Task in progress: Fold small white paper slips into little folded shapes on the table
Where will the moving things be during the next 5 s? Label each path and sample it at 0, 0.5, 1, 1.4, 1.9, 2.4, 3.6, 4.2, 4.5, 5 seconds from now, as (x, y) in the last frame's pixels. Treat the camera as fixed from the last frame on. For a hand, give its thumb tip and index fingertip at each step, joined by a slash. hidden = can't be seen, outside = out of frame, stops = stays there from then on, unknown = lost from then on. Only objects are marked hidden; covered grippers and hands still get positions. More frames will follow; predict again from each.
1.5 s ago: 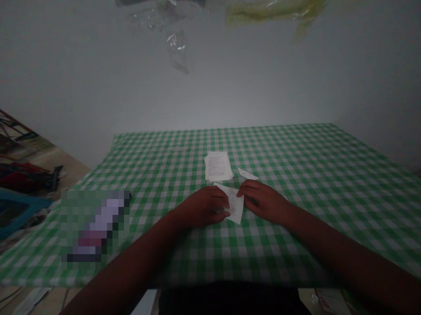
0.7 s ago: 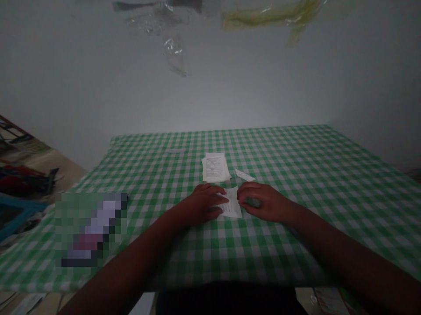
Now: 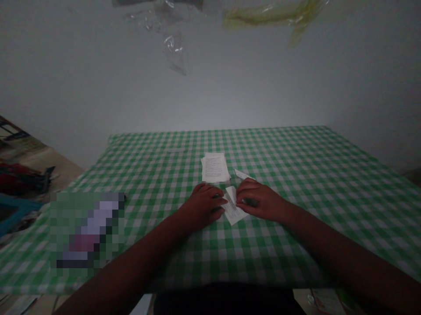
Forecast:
left hand: (223, 211)/(228, 205) (223, 207)/(225, 202) (220, 206)/(222, 198) stops
right hand: (239, 206)/(237, 206) (239, 206)/(232, 207) (238, 212)/(228, 207) (234, 214)/(223, 205) (232, 214)/(222, 203) (232, 214)/(222, 204) (234, 214)/(222, 203) (234, 213)/(222, 203) (235, 212)/(222, 202) (237, 208)/(230, 201)

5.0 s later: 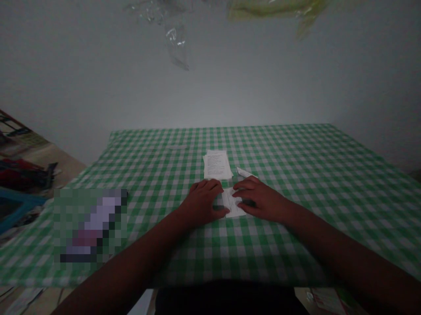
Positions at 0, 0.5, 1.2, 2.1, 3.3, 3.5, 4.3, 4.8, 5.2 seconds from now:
left hand: (227, 212)/(226, 193) (222, 214)/(224, 195) (222, 217)/(225, 195) (222, 216)/(225, 196) (223, 216)/(224, 194) (223, 216)/(224, 194) (226, 208)/(230, 193) (227, 214)/(237, 204) (233, 218)/(236, 204)
right hand: (239, 206)/(232, 199) (238, 212)/(231, 204) (239, 201)/(234, 200) (233, 215)/(222, 207) (242, 212)/(236, 197) (241, 205)/(238, 198) (239, 193)/(239, 194) (243, 210)/(238, 193) (244, 214)/(241, 198)

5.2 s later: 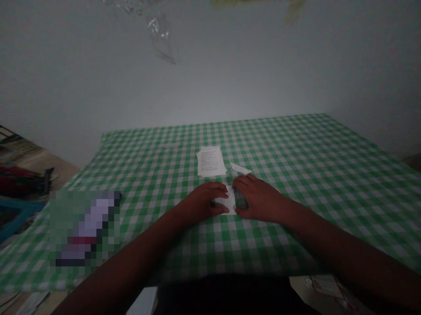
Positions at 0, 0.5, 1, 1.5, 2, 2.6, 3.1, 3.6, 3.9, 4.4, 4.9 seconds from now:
right hand: (238, 209)/(234, 194) (240, 210)/(236, 195) (236, 200)/(237, 189) (236, 202)/(238, 191) (238, 210)/(238, 199) (234, 187)/(240, 182) (235, 197)/(241, 190) (234, 187)/(239, 181) (234, 184)/(239, 179) (236, 200)/(240, 193) (234, 184)/(239, 180)

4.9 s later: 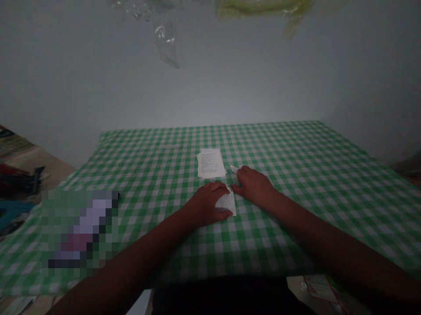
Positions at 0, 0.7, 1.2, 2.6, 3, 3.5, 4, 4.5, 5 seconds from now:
right hand: (233, 186)/(239, 182) (236, 213)/(239, 202) (234, 196)/(238, 189) (234, 216)/(235, 204) (233, 210)/(237, 202) (233, 190)/(241, 188) (234, 214)/(236, 204) (233, 189)/(240, 186) (233, 219)/(236, 210)

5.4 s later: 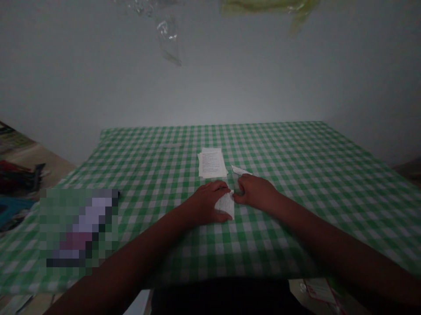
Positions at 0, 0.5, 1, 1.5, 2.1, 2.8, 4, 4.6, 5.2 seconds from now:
left hand: (229, 222)/(233, 194) (230, 222)/(233, 193) (231, 218)/(231, 188) (230, 209)/(230, 182) (224, 213)/(228, 196) (225, 203)/(228, 191) (224, 206)/(227, 202) (224, 202)/(226, 202) (217, 200)/(223, 197)
right hand: (234, 196)/(242, 193) (235, 189)/(233, 187) (235, 193)/(234, 189) (233, 197)/(232, 197) (234, 205)/(227, 203) (235, 199)/(228, 201) (236, 204)/(229, 206) (234, 205)/(230, 207) (232, 204)/(227, 202)

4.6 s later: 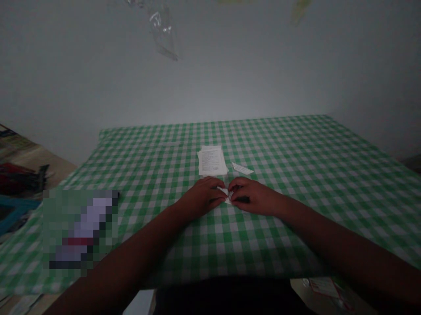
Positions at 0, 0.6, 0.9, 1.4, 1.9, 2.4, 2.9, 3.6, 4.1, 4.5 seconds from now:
left hand: (224, 201)/(227, 200) (217, 198)/(224, 195) (215, 198)/(222, 195) (215, 196)/(226, 195) (215, 197)/(221, 196) (216, 198)/(218, 195) (219, 201)/(223, 200) (220, 198)/(226, 197) (218, 198)/(225, 195) (219, 203)/(223, 199)
right hand: (234, 204)/(230, 206) (233, 203)/(228, 201) (233, 203)/(228, 201) (232, 203)/(226, 201) (232, 203)/(228, 201) (232, 203)/(228, 202) (233, 207)/(226, 207) (230, 199)/(228, 197) stops

